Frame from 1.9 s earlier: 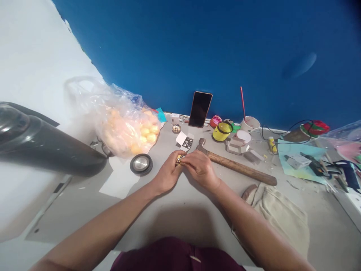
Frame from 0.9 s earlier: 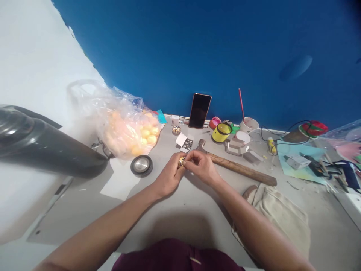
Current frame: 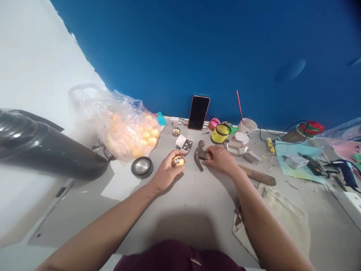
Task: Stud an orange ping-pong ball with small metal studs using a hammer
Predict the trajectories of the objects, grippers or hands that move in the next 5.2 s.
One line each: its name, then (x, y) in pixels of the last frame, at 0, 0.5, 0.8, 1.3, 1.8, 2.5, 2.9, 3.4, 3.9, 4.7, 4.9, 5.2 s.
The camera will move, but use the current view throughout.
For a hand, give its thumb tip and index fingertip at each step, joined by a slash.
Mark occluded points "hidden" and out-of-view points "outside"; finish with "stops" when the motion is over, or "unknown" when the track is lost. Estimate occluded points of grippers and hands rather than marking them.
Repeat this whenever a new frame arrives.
orange ping-pong ball with metal studs: (178, 162) (177, 161) (179, 164) (177, 164) (177, 166) (177, 164) (176, 165) (180, 162) (171, 158) (172, 157) (171, 157) (176, 158)
claw hammer with wooden handle: (232, 166) (224, 164) (225, 167) (224, 168) (226, 172) (224, 168) (224, 172) (235, 164) (233, 163) stops
left hand: (187, 167)/(186, 155) (186, 164)/(186, 160) (186, 166)/(186, 161) (186, 168)/(185, 167) (187, 167)/(186, 167) (187, 168)/(186, 168) (187, 170)/(187, 168) (184, 166)/(187, 159) (176, 159)/(178, 157) (177, 156)/(178, 158) (177, 155)/(178, 158) (184, 162)/(183, 153)
right hand: (204, 161)/(207, 156) (197, 159)/(193, 155) (193, 162)/(189, 156) (193, 163)/(185, 155) (192, 165)/(187, 158) (194, 165)/(187, 156) (192, 166)/(184, 159) (206, 152)/(205, 149) (208, 153)/(205, 150) (187, 142)/(188, 144) (188, 140)/(189, 141) (191, 153)/(192, 155)

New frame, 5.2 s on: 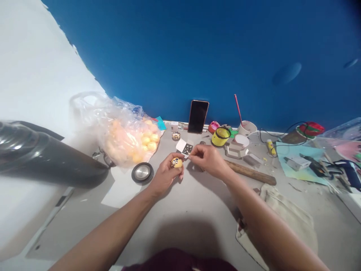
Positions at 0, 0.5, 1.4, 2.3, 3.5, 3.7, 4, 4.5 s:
orange ping-pong ball with metal studs: (177, 163) (183, 166) (185, 168) (185, 168) (186, 168) (185, 168) (185, 169) (182, 166)
small metal stud: (189, 157) (194, 162) (191, 167) (191, 168) (191, 169) (190, 168) hidden hidden
left hand: (184, 167)/(183, 158) (190, 170)/(190, 161) (190, 173)/(191, 163) (190, 173)/(192, 163) (191, 173)/(191, 164) (191, 172)/(191, 163) (192, 174)/(191, 164) (182, 164)/(187, 161)
right hand: (192, 157)/(192, 160) (194, 162)/(194, 163) (191, 170)/(192, 170) (191, 170)/(192, 171) (189, 170)/(194, 170) (189, 168)/(193, 170) (190, 167)/(194, 170) (206, 159)/(209, 157)

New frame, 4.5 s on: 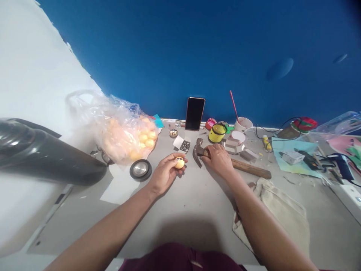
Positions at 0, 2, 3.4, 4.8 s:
claw hammer with wooden handle: (230, 162) (220, 163) (217, 165) (218, 168)
right hand: (204, 156)/(206, 154) (195, 155)/(197, 153) (189, 163)/(191, 160) (188, 164)/(190, 161)

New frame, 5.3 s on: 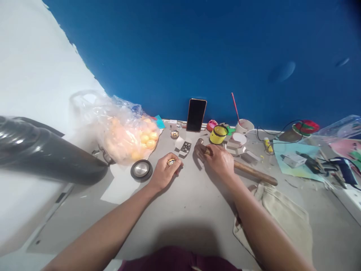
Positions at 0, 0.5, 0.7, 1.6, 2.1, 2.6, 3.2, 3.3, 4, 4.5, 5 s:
orange ping-pong ball with metal studs: (171, 163) (170, 162) (170, 162) (169, 161) (174, 160) (180, 164) (182, 164) (182, 164) stops
small metal stud: hidden hidden hidden hidden (184, 154) (192, 161) (188, 163) stops
left hand: (181, 161)/(179, 165) (181, 161)/(177, 165) (177, 156)/(174, 161) (170, 148)/(174, 159) (184, 163)/(182, 157) (188, 169)/(186, 158) (187, 170)/(186, 159) (187, 170)/(187, 160) stops
right hand: (207, 154)/(206, 150) (203, 150)/(202, 150) (194, 148)/(194, 150) (188, 143)/(188, 145) (184, 154)/(187, 156) (193, 158)/(193, 163) (190, 163)/(191, 165) (190, 163)/(190, 166) (187, 164)/(189, 167) stops

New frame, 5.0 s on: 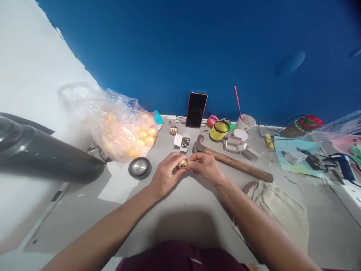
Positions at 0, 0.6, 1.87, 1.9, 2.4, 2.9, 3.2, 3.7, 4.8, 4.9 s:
orange ping-pong ball with metal studs: (183, 164) (182, 165) (177, 159) (177, 159) (172, 159) (173, 160) (175, 160) (173, 164) (176, 161) (176, 160)
left hand: (186, 168)/(189, 158) (189, 169)/(189, 159) (181, 159)/(183, 155) (183, 161)/(183, 155) (183, 161)/(178, 161) (186, 165)/(179, 162) (174, 152)/(181, 156) (177, 158)/(177, 160) (183, 164)/(182, 156) (183, 165)/(183, 157)
right hand: (186, 163)/(188, 166) (186, 162)/(191, 165) (204, 153)/(206, 150) (204, 153)/(206, 150) (204, 153)/(206, 151) (203, 153)/(206, 151) (203, 153)/(206, 151) (203, 152)/(206, 151) (200, 153)/(207, 151) (197, 155)/(203, 153)

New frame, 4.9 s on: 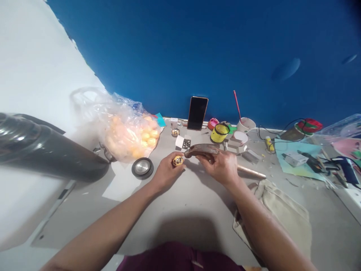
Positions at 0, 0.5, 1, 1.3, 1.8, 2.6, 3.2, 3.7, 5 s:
claw hammer with wooden handle: (225, 162) (222, 166) (224, 166) (224, 168) (224, 164) (226, 163) (237, 161) (235, 161) (234, 163)
left hand: (184, 166)/(185, 158) (187, 167)/(187, 159) (186, 168)/(187, 162) (187, 168)/(187, 163) (187, 168)/(187, 164) (187, 168)/(187, 164) (186, 172)/(185, 168) (181, 171)/(181, 168) (180, 164)/(178, 162)
right hand: (198, 156)/(204, 154) (193, 161)/(199, 159) (194, 160)/(198, 155) (194, 160)/(198, 157) (193, 160)/(198, 157) (196, 157)/(204, 156) (208, 151)/(211, 149) (208, 151)/(208, 151) (189, 144)/(187, 143)

